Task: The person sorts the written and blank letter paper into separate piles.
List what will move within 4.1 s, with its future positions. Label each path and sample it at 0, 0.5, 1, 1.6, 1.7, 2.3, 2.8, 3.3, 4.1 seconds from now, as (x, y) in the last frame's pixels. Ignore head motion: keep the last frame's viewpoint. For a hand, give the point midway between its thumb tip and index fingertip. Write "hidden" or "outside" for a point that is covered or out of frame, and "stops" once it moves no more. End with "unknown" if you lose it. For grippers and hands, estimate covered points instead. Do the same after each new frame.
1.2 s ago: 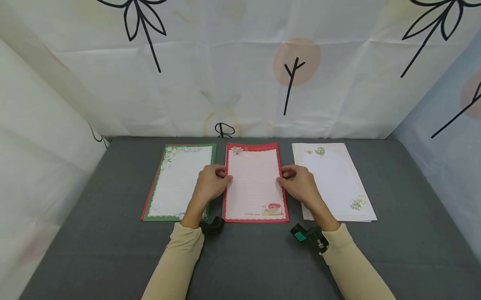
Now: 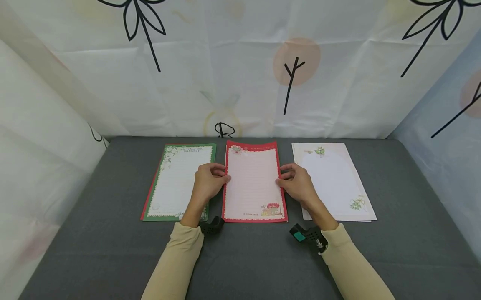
red-bordered blank letter paper: (253, 182) (253, 181) (251, 174) (263, 171) (269, 171) (305, 166) (325, 171) (330, 176) (330, 180)
left hand: (226, 173) (225, 173) (223, 167) (233, 165) (239, 166) (276, 160) (296, 165) (299, 168) (297, 169)
right hand: (278, 176) (277, 177) (277, 172) (291, 166) (297, 166) (334, 163) (354, 165) (359, 168) (359, 168)

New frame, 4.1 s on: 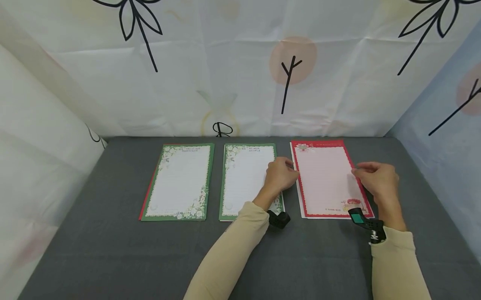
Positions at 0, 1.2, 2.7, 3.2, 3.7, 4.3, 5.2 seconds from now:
left hand: (295, 168) (225, 165) (225, 170) (226, 170) (225, 170) (224, 168) (220, 166)
right hand: (357, 167) (282, 172) (276, 175) (277, 175) (278, 172) stops

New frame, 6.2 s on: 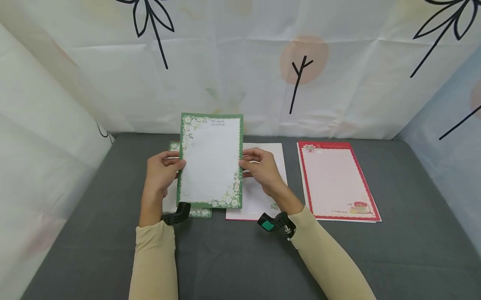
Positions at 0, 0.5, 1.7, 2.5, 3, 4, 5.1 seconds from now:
green-bordered written letter paper: (211, 160) (193, 167) (190, 178) stops
left hand: (179, 158) (164, 161) (160, 166) (206, 160) (226, 166) (231, 173) (231, 171)
right hand: (238, 158) (218, 163) (215, 171) (261, 166) (283, 168) (285, 172) (285, 171)

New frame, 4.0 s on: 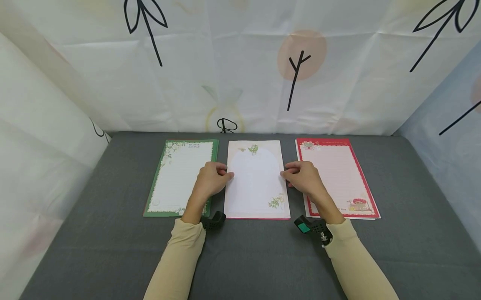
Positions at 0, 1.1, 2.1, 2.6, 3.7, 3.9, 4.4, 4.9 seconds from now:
pale floral letter paper: (256, 178) (256, 177) (258, 174) (270, 167) (330, 171) (332, 174) stops
left hand: (228, 172) (228, 170) (229, 169) (239, 162) (298, 163) (300, 167) (301, 168) (283, 166)
right hand: (283, 170) (283, 169) (284, 167) (299, 160) (359, 162) (361, 166) (364, 166) (342, 160)

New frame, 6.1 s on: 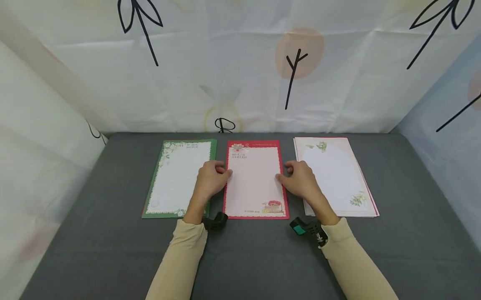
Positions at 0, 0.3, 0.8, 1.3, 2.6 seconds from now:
red-bordered written letter paper: (255, 178) (255, 179) (256, 178) (252, 171) (185, 174)
left hand: (227, 168) (229, 169) (229, 172) (224, 167) (153, 168)
right hand: (281, 170) (279, 172) (280, 170) (279, 169) (207, 171)

